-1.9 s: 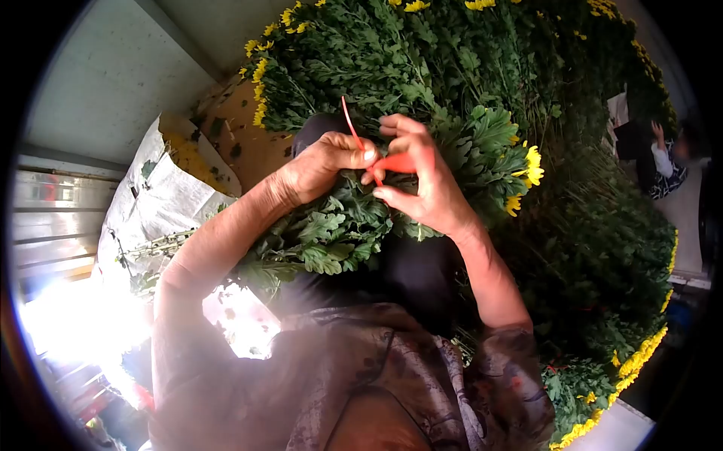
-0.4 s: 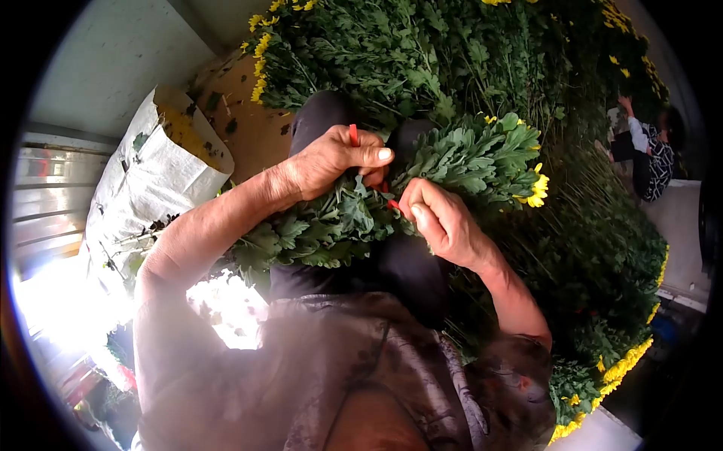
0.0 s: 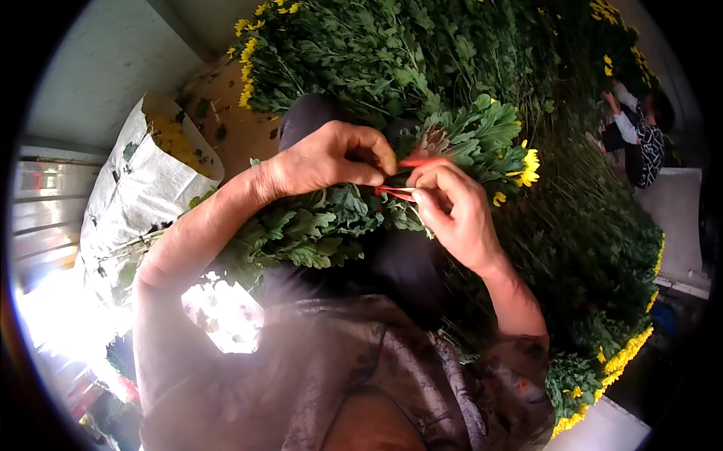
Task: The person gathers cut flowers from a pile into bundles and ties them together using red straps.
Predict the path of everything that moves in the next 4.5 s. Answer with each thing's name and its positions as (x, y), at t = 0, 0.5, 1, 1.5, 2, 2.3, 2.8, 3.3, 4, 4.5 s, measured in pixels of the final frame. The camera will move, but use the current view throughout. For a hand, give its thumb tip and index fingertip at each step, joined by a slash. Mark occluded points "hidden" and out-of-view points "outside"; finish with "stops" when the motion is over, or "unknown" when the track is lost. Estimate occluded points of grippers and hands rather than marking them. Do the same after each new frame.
tied bundle of yellow chrysanthemums: (373, 203) (375, 200) (363, 203) (368, 200) (365, 202) (369, 202) (357, 197) (316, 210) (341, 206) (344, 198)
red tying strap: (395, 189) (380, 161) (355, 148) (383, 176) (380, 186) (377, 186) (378, 185) (387, 206) (460, 203) (460, 208)
left hand: (383, 179)/(389, 175) (384, 184)/(386, 178) (374, 192)/(368, 179) (377, 172)/(385, 164) (369, 181)/(376, 170) (378, 174)/(378, 163) (332, 236)/(333, 223) (277, 256)/(268, 223) (155, 208)/(156, 193) (153, 184)/(160, 168)
right hand: (425, 184)/(423, 189) (401, 173)/(401, 158) (382, 206)/(377, 198) (385, 187)/(392, 179) (393, 181)/(396, 177) (394, 172)/(397, 162) (397, 175)/(404, 168) (404, 200)/(369, 157) (458, 206)/(455, 162) (454, 215)/(458, 174)

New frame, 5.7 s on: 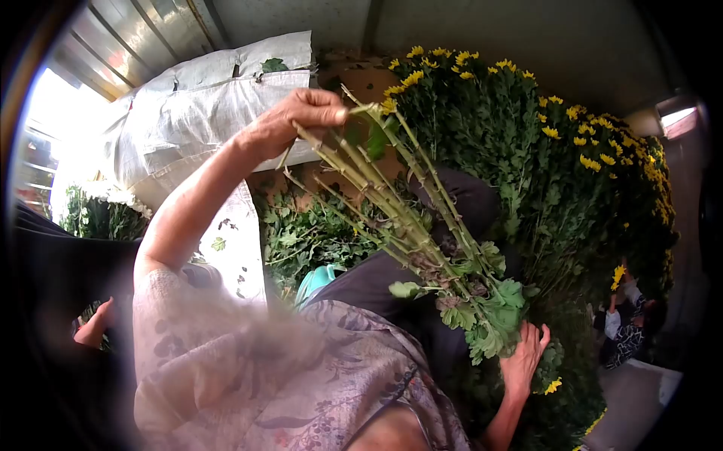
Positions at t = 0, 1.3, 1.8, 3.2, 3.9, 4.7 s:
tied bundle of yellow chrysanthemums: (480, 299) hidden outside (533, 416) (576, 350) (576, 350)
red tying strap: hidden (616, 426) outside (530, 422) (555, 396) (555, 396)
left hand: (349, 119)/(347, 128) (313, 41)/(316, 39) (490, 111)/(495, 109) (548, 258)/(541, 256) (561, 260)/(560, 265) (459, 167)/(453, 165)
right hand: (502, 342)/(523, 322) (597, 359)/(605, 344) (603, 410)/(613, 399) (518, 438)/(542, 426) (433, 186)/(462, 162) (475, 200)/(482, 194)

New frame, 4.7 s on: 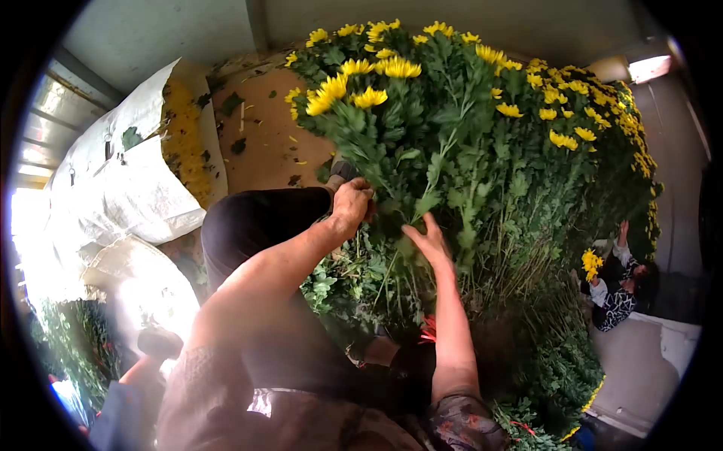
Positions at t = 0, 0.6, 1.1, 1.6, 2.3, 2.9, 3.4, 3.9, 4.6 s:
bunch of yellow chrysanthemums: (367, 158) (391, 172) (402, 180) (370, 166) (379, 168) (380, 166) (385, 164) (368, 160) (347, 156)
left hand: (377, 193)/(372, 188) (407, 211)/(398, 200) (421, 227)/(401, 205) (387, 183)/(385, 188) (406, 189)/(396, 189) (399, 193)/(398, 189) (403, 183)/(388, 193) (386, 179)/(384, 181) (364, 172)/(366, 175)
right hand: (407, 227)/(417, 211) (471, 226)/(476, 221) (445, 215)/(466, 201) (402, 212)/(391, 211) (413, 229)/(409, 216) (431, 207)/(432, 207) (457, 229)/(452, 226) (445, 235)/(441, 232) (413, 206)/(418, 198)

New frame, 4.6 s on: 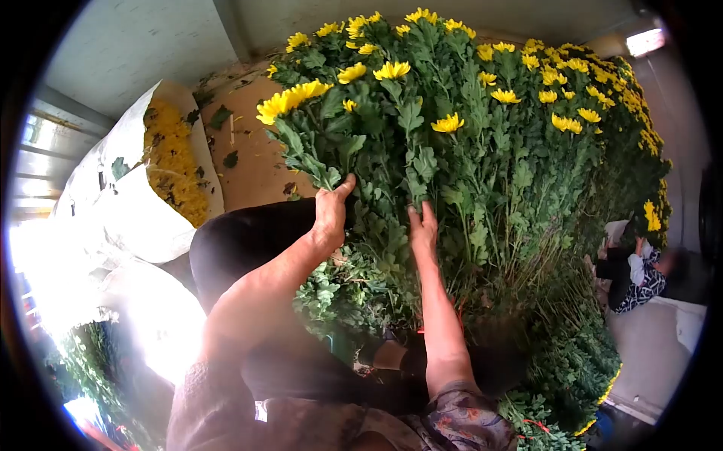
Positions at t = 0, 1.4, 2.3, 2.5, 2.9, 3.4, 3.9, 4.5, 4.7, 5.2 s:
bunch of yellow chrysanthemums: (333, 163) (318, 160) (311, 150) (301, 146) (285, 134) (271, 140) (307, 136) (341, 152) (325, 145) (339, 148)
left hand: (352, 178)/(355, 181) (342, 166)/(337, 163) (332, 152)/(328, 140) (324, 149)/(322, 137) (306, 140)/(303, 130) (298, 142)/(293, 127) (338, 155)/(333, 143) (366, 168)/(356, 149) (351, 157)/(339, 134) (367, 161)/(350, 138)
right hand: (410, 207)/(415, 198) (399, 189)/(409, 178) (476, 209)/(499, 201) (482, 213)/(493, 205) (462, 212)/(471, 198) (426, 207)/(431, 202) (446, 209)/(447, 204) (390, 241)/(394, 239) (485, 190)/(487, 188) (461, 165)/(486, 160)

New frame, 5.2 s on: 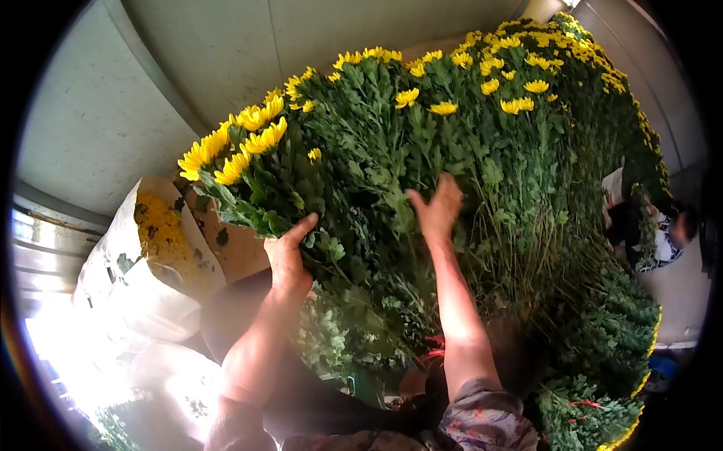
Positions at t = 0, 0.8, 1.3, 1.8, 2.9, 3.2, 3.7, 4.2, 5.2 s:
bunch of yellow chrysanthemums: (288, 214) (278, 221) (272, 219) (280, 217) (337, 228) (260, 224) (200, 238) (186, 232) (237, 212)
left hand: (313, 219)/(297, 202) (303, 219)/(289, 207) (298, 217)/(283, 205) (303, 219)/(296, 210) (345, 237)/(341, 213) (253, 208)/(277, 195) (188, 232)/(198, 221) (188, 231)/(194, 220) (261, 216)/(255, 202)
right hand: (418, 188)/(441, 174) (428, 231)/(436, 226) (432, 185)/(441, 179) (373, 228)/(381, 211) (362, 290)/(364, 257) (344, 328)/(372, 268) (361, 253)/(371, 243) (342, 230)/(351, 223) (371, 259)/(371, 205)

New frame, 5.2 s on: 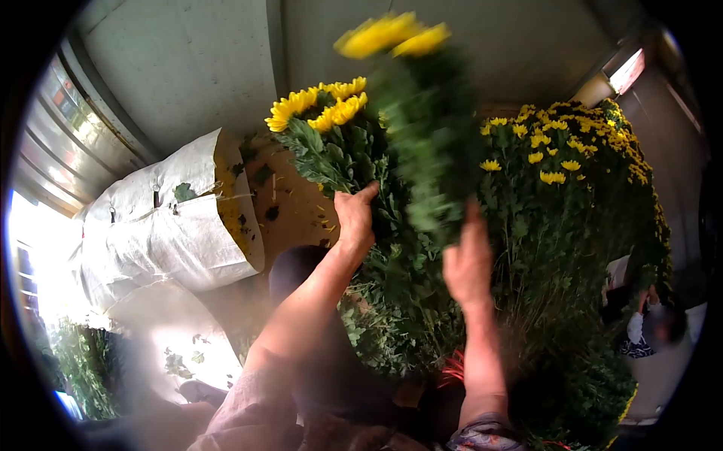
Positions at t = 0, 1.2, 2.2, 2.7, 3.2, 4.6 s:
bunch of yellow chrysanthemums: (356, 175) (378, 191) (401, 188) (442, 202) (632, 400) (494, 324)
left hand: (379, 184)/(372, 174) (400, 205)/(392, 197) (426, 213)/(422, 200) (458, 244)/(460, 240) unknown
right hand: (452, 240)/(468, 199) (389, 271)/(414, 231) (470, 239)/(476, 209) (456, 297)/(477, 260) (553, 422)/(576, 399) (470, 366)/(460, 367)

